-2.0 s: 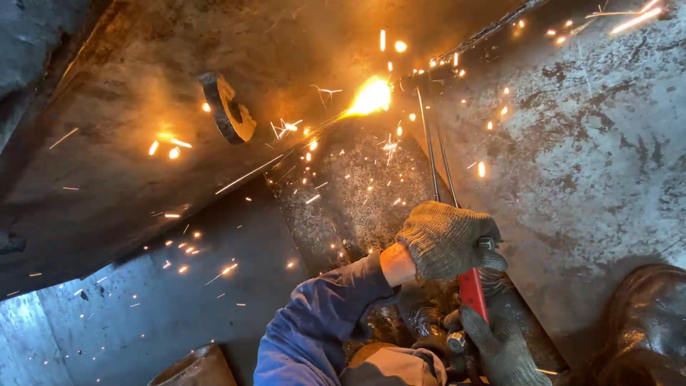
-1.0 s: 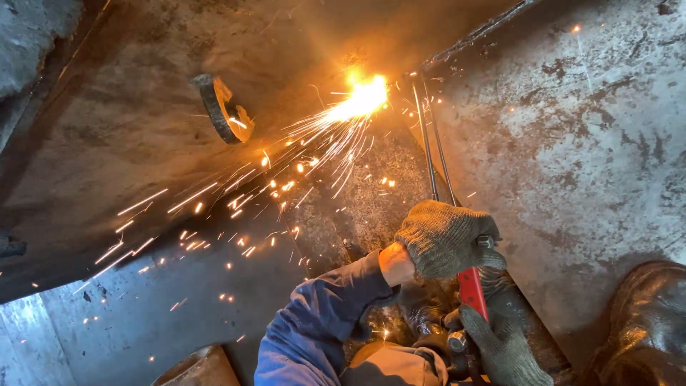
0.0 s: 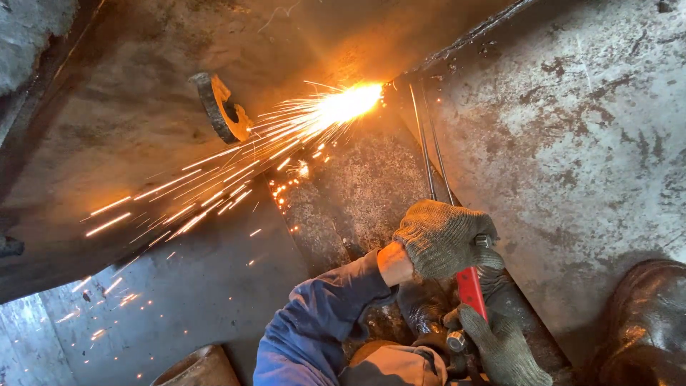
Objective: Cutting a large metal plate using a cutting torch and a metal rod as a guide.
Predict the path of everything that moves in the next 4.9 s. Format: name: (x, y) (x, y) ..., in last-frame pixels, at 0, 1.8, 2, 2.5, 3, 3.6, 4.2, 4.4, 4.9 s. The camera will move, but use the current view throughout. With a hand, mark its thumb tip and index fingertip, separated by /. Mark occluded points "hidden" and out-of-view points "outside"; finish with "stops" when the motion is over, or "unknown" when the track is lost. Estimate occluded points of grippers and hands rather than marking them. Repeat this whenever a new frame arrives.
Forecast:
left hand: (492, 257)/(488, 237) (506, 266)/(494, 239) (506, 264)/(495, 237) (503, 263)/(492, 235) (503, 261)/(492, 234) (500, 255)/(495, 233) (498, 259)/(492, 235) (495, 258)/(491, 236) (489, 252)/(491, 234)

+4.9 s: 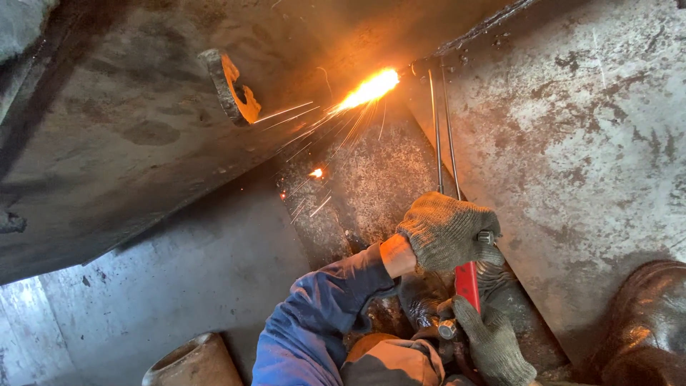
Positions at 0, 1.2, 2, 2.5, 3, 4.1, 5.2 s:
cutting torch with red handle: (466, 276) (464, 277) (466, 273) (499, 296) (523, 305) (436, 305) (402, 302)
left hand: (486, 251)/(489, 233) (483, 254)/(485, 238) (482, 254)/(485, 234) (537, 273)/(548, 245) (551, 260)/(567, 242) (487, 278)/(491, 253) (457, 264)/(456, 241)
right hand: (459, 304)/(459, 318) (456, 301)/(445, 316) (455, 299)/(450, 304) (483, 311)/(479, 307) (470, 311)/(469, 307) (403, 345)/(374, 364) (379, 322)/(355, 338)

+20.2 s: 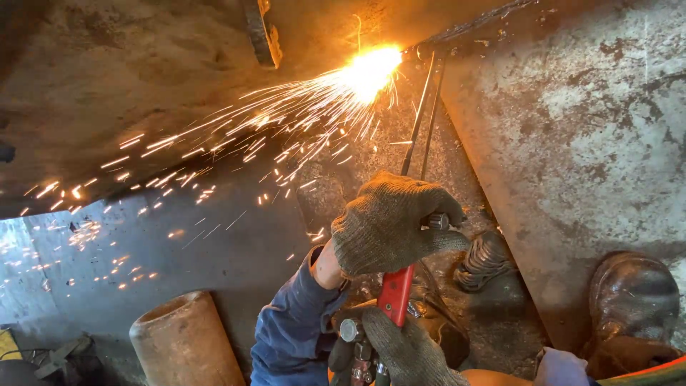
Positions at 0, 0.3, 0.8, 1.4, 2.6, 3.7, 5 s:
right hand: (371, 310)/(342, 321) (369, 304)/(340, 319) (365, 318)/(343, 328) (365, 318)/(348, 335) (370, 348)/(354, 343) (364, 322)/(346, 331) (370, 334)/(346, 330)

